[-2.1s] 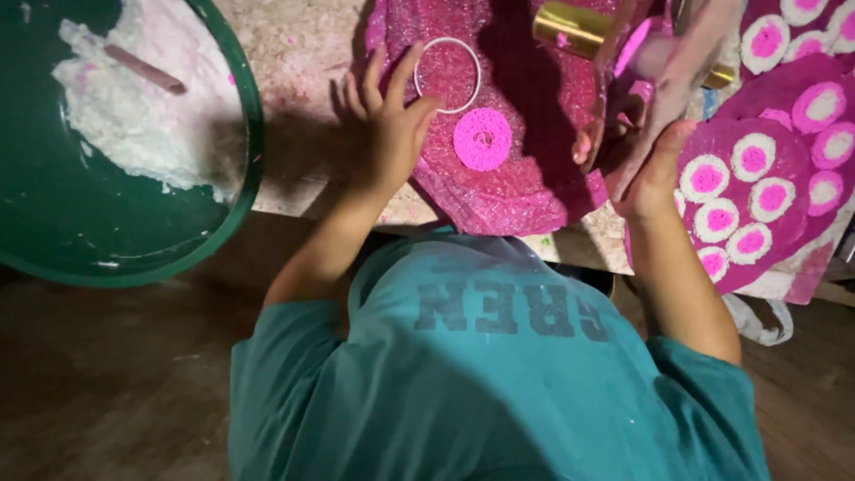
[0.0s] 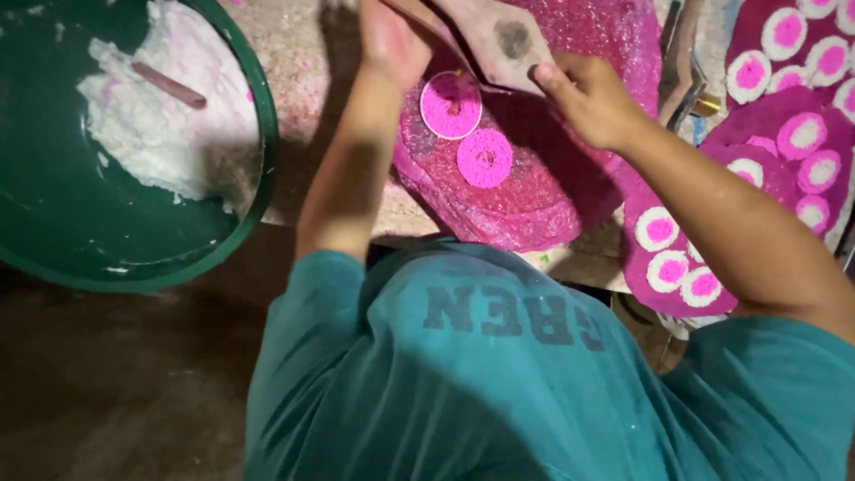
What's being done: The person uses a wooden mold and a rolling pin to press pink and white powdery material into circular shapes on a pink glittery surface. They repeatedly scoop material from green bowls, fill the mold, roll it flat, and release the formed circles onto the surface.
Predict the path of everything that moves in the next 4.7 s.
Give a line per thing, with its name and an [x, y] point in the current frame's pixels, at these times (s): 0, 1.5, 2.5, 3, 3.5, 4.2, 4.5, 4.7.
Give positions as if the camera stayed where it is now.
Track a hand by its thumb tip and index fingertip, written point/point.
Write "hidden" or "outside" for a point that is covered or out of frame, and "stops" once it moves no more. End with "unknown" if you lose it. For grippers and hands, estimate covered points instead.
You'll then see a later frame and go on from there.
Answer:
wooden dough press with brass tube: [492, 43] [494, 212] [178, 166] outside outside outside outside outside
right hand: [538, 70]/[546, 92] [570, 279]/[605, 235] outside outside outside outside outside [270, 5]/outside

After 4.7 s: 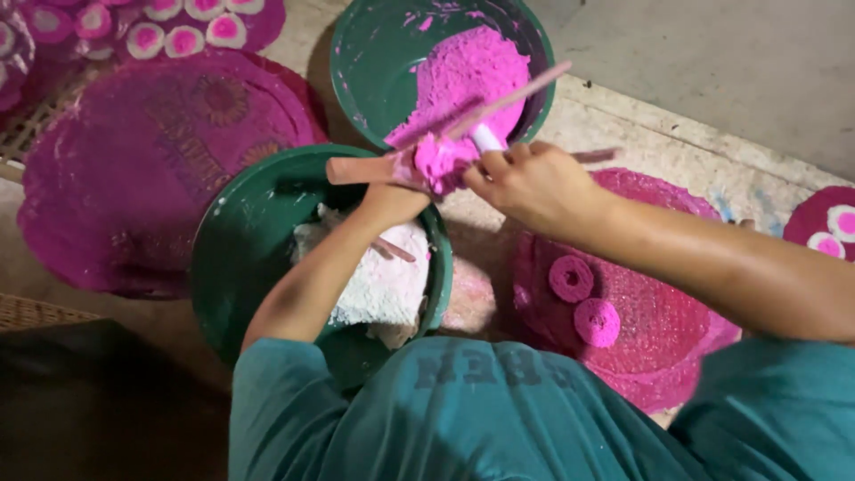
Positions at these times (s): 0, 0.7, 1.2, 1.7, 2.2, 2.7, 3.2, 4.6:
wooden dough press with brass tube: [441, 150] [419, 141] [428, 132] [401, 133] [404, 121] [384, 82] [363, 58] [661, 303]
wooden spatula with pink dough: [541, 163] [613, 153] [613, 137] [619, 142] [574, 148] [470, 184] [456, 151] [475, 146]
left hand: [446, 164]/[443, 137] [428, 172]/[430, 126] [416, 160]/[413, 106] [408, 152]/[405, 122] [408, 137]/[406, 102] [391, 89]/[380, 55] [372, 76]/[344, 28] [606, 318]/[622, 293]
right hand: [495, 180]/[474, 161] [590, 171]/[570, 151] [611, 162]/[578, 149] [593, 156]/[560, 133] [534, 157]/[528, 143] [489, 201]/[476, 169] [482, 174]/[469, 153] [706, 399]/[641, 336]

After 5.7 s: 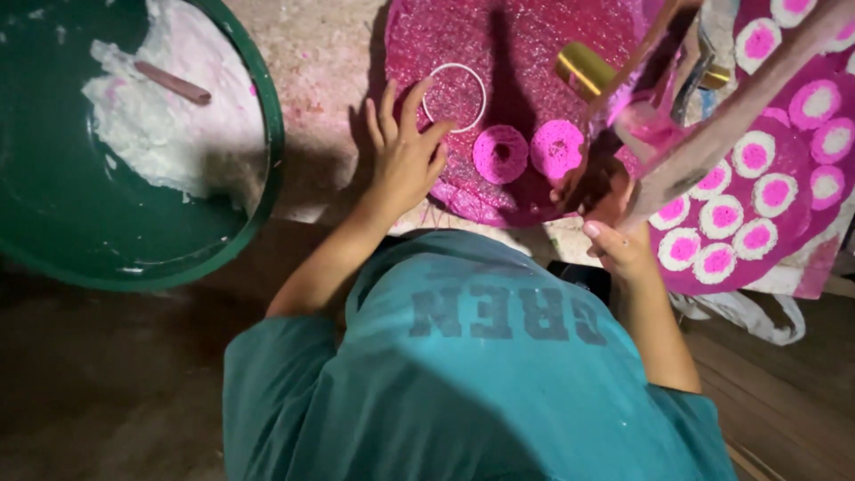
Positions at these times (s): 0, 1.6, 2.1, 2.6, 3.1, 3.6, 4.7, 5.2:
wooden dough press with brass tube: [661, 120] [507, 92] [475, 85] [518, 63] [565, 65] [645, 75] [496, 21] [505, 3]
thin white ring: [454, 98] [443, 129] [443, 129] [443, 129] [454, 120] [470, 100] [460, 55] [460, 55]
left hand: [445, 147]/[453, 127] outside unknown
right hand: [587, 230]/[592, 157] [570, 125]/[563, 176] [523, 125]/[528, 162] [563, 103]/[555, 133] [601, 117]/[564, 110] [687, 144]/[607, 126] [547, 41]/[548, 95] [546, 30]/[548, 48]

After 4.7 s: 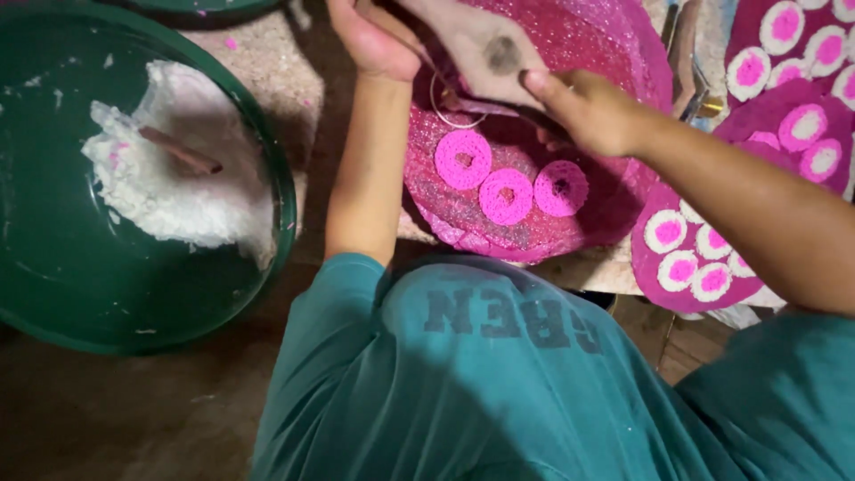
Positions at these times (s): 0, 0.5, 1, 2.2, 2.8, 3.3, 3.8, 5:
wooden dough press with brass tube: [484, 56] [492, 39] [488, 56] [676, 114] [681, 120] [572, 96] [478, 62] [544, 36]
thin white ring: [458, 100] [458, 100] [458, 100] [494, 169] [470, 107] stops
right hand: [535, 74]/[539, 120] [533, 65]/[535, 78] [538, 71]/[553, 108] [713, 163]/[629, 167] [718, 172]/[636, 173] [629, 121]/[575, 154] [534, 72]/[545, 125] [597, 51]/[599, 86]

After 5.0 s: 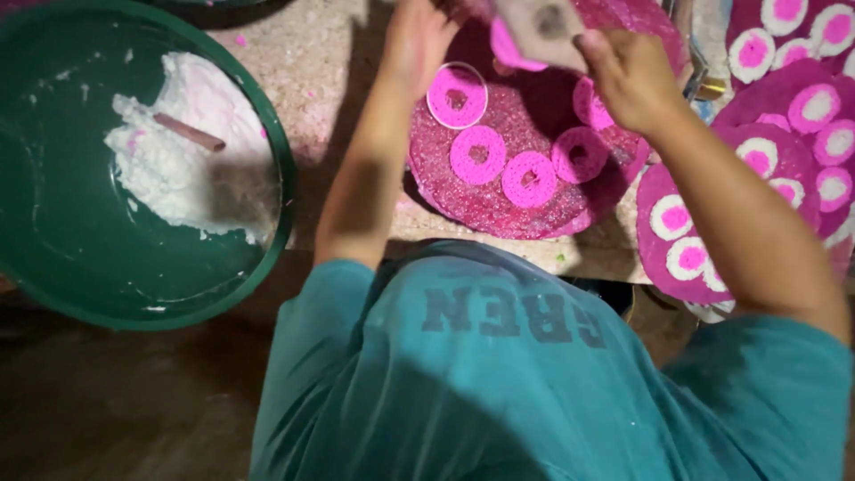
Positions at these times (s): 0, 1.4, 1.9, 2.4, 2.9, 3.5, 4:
wooden dough press with brass tube: [534, 27] [734, 144] [530, 325] [282, 286] outside outside outside
thin white ring: [457, 95] [540, 117] [528, 133] stops
right hand: [587, 37]/[594, 73] [725, 210]/[680, 178] [580, 317]/[615, 250] [478, 331]/[483, 281] outside outside outside

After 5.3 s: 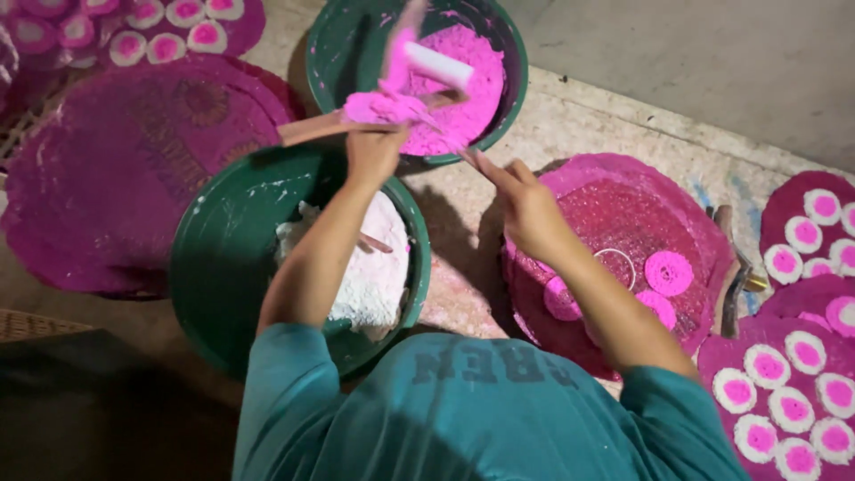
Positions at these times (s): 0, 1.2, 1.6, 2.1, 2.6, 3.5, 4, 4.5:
wooden dough press with brass tube: [387, 99] [401, 96] [435, 152] [422, 139] [410, 134] [364, 92] [393, 90] [365, 92]
wooden spatula with pink dough: [468, 155] [502, 161] [532, 174] [571, 131] [581, 136] [463, 143] [464, 140] [529, 124]
left hand: [410, 122]/[405, 110] [404, 109]/[379, 46] [439, 173]/[441, 146] [437, 170]/[432, 132] [423, 164]/[420, 119] [392, 119]/[368, 87] [421, 118]/[406, 70] [383, 124]/[387, 111]
right hand: [505, 194]/[477, 151] [528, 172]/[513, 158] [500, 179]/[481, 156] [533, 142]/[502, 134] [573, 157]/[544, 144] [509, 189]/[485, 147] [491, 172]/[480, 137] [533, 146]/[528, 113]

